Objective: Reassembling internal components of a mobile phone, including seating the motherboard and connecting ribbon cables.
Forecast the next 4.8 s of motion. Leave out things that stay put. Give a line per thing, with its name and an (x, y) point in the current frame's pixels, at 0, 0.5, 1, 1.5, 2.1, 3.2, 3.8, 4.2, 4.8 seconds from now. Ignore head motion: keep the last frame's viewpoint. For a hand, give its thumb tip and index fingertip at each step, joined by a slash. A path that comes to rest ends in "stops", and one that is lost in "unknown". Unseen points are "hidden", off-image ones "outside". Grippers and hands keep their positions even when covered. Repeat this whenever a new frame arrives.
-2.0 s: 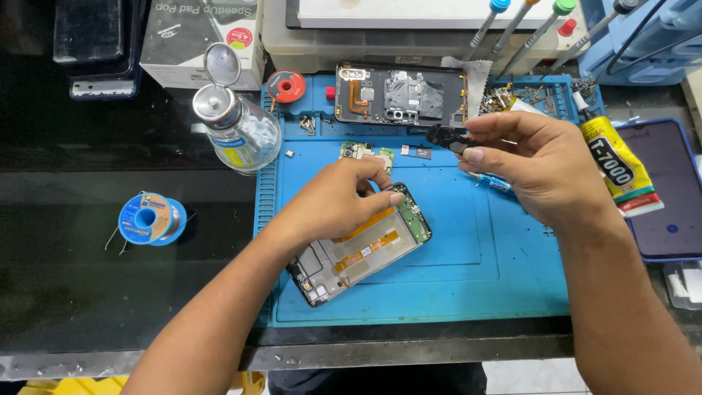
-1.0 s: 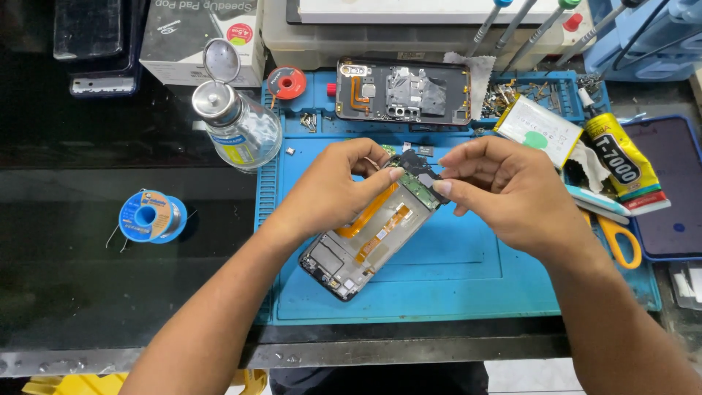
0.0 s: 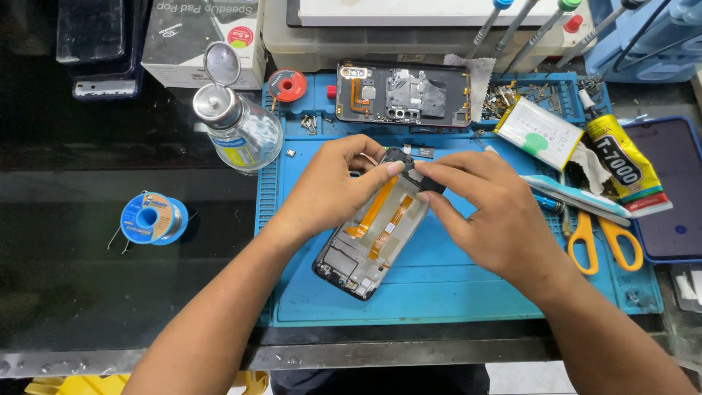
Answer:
phone frame with orange ribbon cables: (376, 226) (384, 227) (383, 236) (388, 237) (374, 249) (383, 236) stops
small black speaker module: (415, 172) (419, 173) (419, 181) (422, 182) (424, 210) (441, 231) stops
yellow T-7000 glue tube: (622, 162) (622, 162) (622, 162) (622, 162) (622, 162) (622, 162) (622, 162) (622, 162) (610, 135)
left hand: (400, 165)/(386, 170) (404, 166)/(395, 170) (413, 165)/(405, 181) (414, 164)/(413, 180) (418, 171)/(375, 204) (397, 273)/(430, 212) (399, 272)/(427, 219) (399, 270)/(426, 216) (423, 277)/(433, 222)
right hand: (425, 197)/(419, 169) (440, 179)/(428, 169) (430, 190)/(420, 176) (431, 190)/(422, 181) (424, 216)/(407, 208) (455, 210)/(456, 211) (484, 174)/(479, 163) (474, 177)/(469, 163) (601, 128)/(636, 103)

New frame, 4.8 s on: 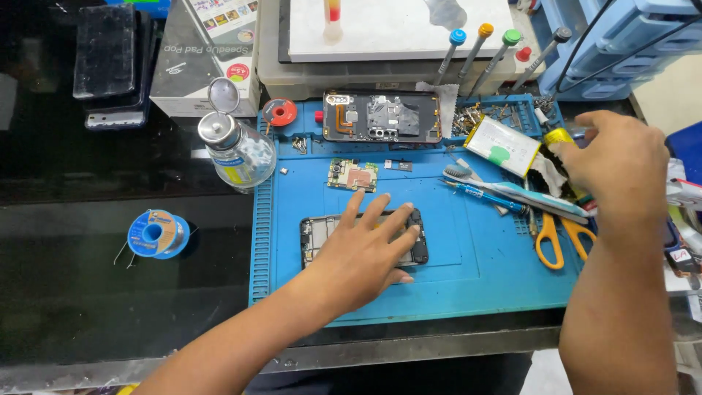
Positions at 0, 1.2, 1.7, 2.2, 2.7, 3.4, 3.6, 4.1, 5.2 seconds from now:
yellow T-7000 glue tube: (564, 148) (510, 133) (517, 136) (523, 135) (525, 134) (516, 134) stops
green motherboard with copper patch: (353, 176) (353, 176) (353, 176) (353, 176) (353, 176) (353, 176) (353, 176) (355, 165) (386, 113)
left hand: (408, 281)/(414, 230) (400, 281)/(417, 239) (397, 287)/(420, 238) (397, 273)/(415, 237) (399, 270)/(416, 237) (401, 262)/(417, 233) (403, 259)/(418, 232) (400, 261)/(418, 233) (380, 234)/(410, 211)
right hand: (555, 143)/(583, 120) (507, 141)/(503, 113) (505, 139)/(502, 118) (502, 135)/(500, 118) (508, 138)/(505, 116) (430, 180)/(421, 170) (392, 179)/(385, 165) (380, 163)/(376, 153) (459, 122)/(459, 112)

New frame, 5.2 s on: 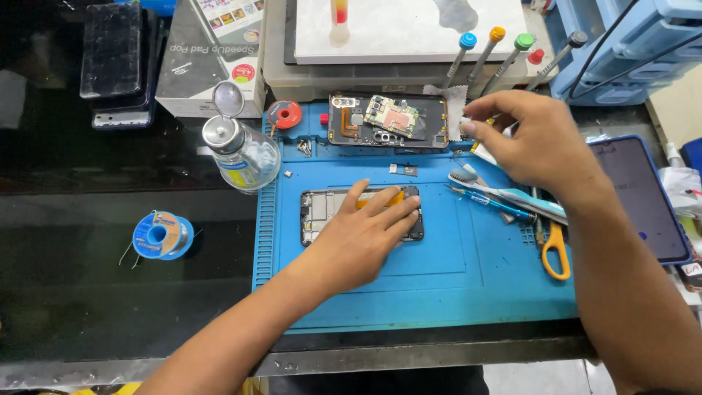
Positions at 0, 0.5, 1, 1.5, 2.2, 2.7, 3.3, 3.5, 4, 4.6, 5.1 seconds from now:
green motherboard with copper patch: (392, 115) (392, 115) (392, 115) (392, 115) (392, 115) (392, 115) (389, 108) (390, 108) (390, 110) (415, 116) (417, 116)
blue metal precision screwdriver: (494, 202) (494, 202) (494, 202) (479, 197) (506, 150) (426, 121) (414, 117) (414, 115) (415, 125) (441, 133) (449, 115)
black motherboard cover with camera openings: (398, 131) (398, 131) (398, 131) (398, 131) (398, 131) (398, 131) (387, 123) (389, 123) (392, 125) (415, 130) (415, 130)
left hand: (383, 238)/(414, 216) (371, 235)/(416, 225) (379, 239)/(414, 226) (400, 253)/(418, 223) (409, 260)/(420, 222) (415, 261)/(418, 221) (403, 258)/(419, 222) (411, 258)/(419, 221) (404, 257)/(418, 221) (404, 258)/(418, 222) (416, 260)/(419, 224)
right hand: (465, 127)/(466, 117) (498, 125)/(495, 120) (534, 95)/(533, 89) (476, 209)/(484, 198) (520, 144)/(486, 125) (411, 139)/(406, 124) (406, 141)/(393, 118) (406, 139)/(396, 117) (428, 133)/(403, 130) (450, 132)/(431, 136) (430, 124)/(416, 97)

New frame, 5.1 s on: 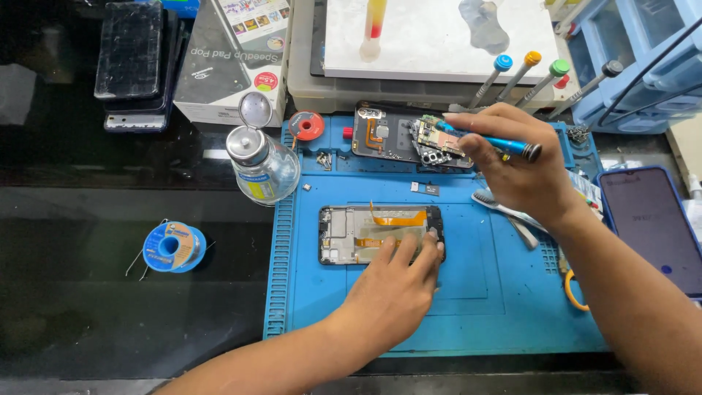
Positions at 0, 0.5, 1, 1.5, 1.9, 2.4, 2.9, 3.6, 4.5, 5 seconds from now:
blue metal precision screwdriver: (486, 139) (478, 113) (471, 114) (463, 119) (503, 155) (492, 183) (490, 181) (489, 180) (485, 179) (481, 172)
left hand: (435, 283)/(440, 245) (435, 284)/(440, 243) (432, 282)/(440, 245) (431, 282)/(440, 244) (440, 297)/(438, 242) stops
right hand: (464, 147)/(450, 118) (451, 120)/(457, 111) (439, 130)/(489, 60) (433, 135)/(475, 65) (482, 168)/(523, 111) (468, 194)/(505, 156) (467, 192)/(501, 155) (465, 193)/(497, 154) (460, 189)/(498, 139) (459, 176)/(496, 140)

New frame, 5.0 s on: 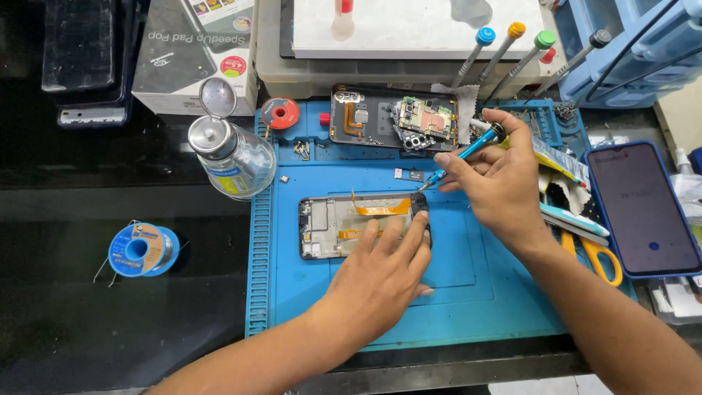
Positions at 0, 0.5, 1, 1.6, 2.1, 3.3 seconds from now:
blue metal precision screwdriver: (464, 155) (463, 154) (464, 154) (463, 154) (457, 162) (433, 156)
right hand: (442, 159)/(480, 120) (442, 158)/(478, 118) (445, 158)/(481, 115) (445, 160)/(479, 117) (426, 175)/(473, 129) (420, 181)/(427, 131)

